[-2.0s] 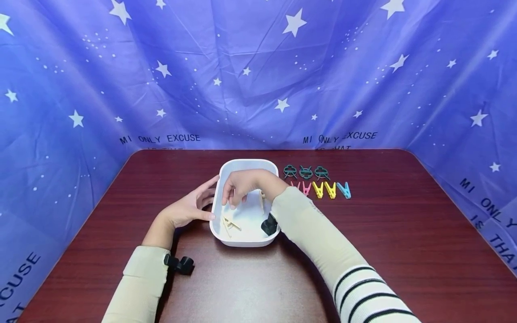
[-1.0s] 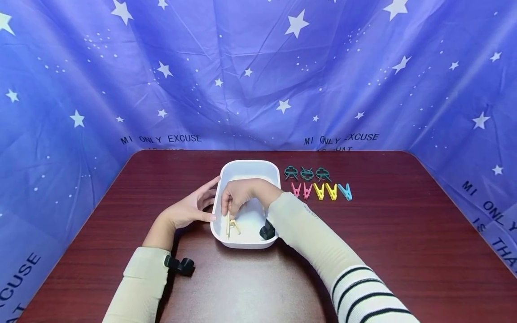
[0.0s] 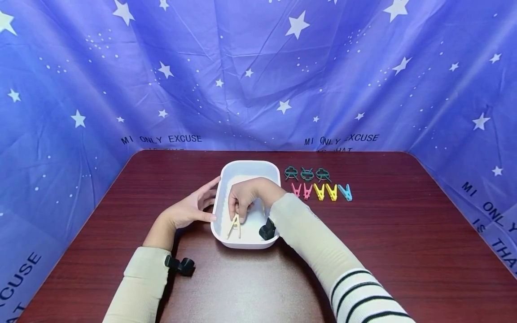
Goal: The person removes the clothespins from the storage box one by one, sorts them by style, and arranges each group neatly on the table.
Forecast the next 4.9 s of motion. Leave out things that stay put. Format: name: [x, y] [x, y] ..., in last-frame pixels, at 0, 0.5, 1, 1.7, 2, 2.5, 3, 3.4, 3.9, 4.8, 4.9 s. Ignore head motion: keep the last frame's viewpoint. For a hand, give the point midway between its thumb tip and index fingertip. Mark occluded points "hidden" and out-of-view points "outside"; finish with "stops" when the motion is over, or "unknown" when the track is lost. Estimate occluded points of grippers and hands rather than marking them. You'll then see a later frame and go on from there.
beige clothespin: [235, 224] [236, 218] [247, 205] [274, 194] [283, 192] [300, 199] [313, 202] [317, 212] stops
right hand: [240, 222] [243, 213] [256, 203] [282, 192] [291, 191] [308, 198] [318, 199] [320, 204] [323, 207] [322, 199] [322, 198]

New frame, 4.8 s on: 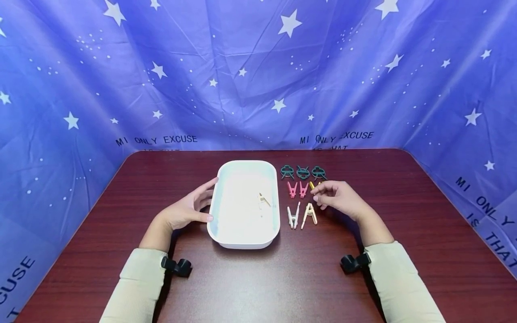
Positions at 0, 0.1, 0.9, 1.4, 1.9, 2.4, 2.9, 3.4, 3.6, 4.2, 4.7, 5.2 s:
beige clothespin: [263, 200] [263, 200] [263, 200] [263, 200] [263, 200] [261, 202] [255, 205] [241, 205] [240, 205] [240, 199] [242, 191] [254, 185]
right hand: [318, 197] [317, 196] [290, 183] [265, 180] [256, 187] [261, 194] [256, 204] [247, 201] [247, 200] [244, 194] [245, 186] [258, 180]

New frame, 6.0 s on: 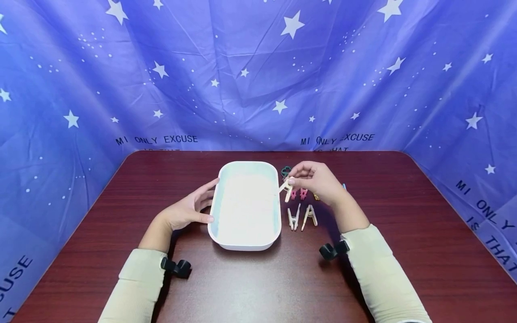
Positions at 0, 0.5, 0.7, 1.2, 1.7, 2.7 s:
beige clothespin: [286, 188] [308, 196] [314, 198] [325, 206] [328, 214] [325, 217]
right hand: [293, 180] [313, 185] [318, 188] [327, 195] [329, 204] [331, 206]

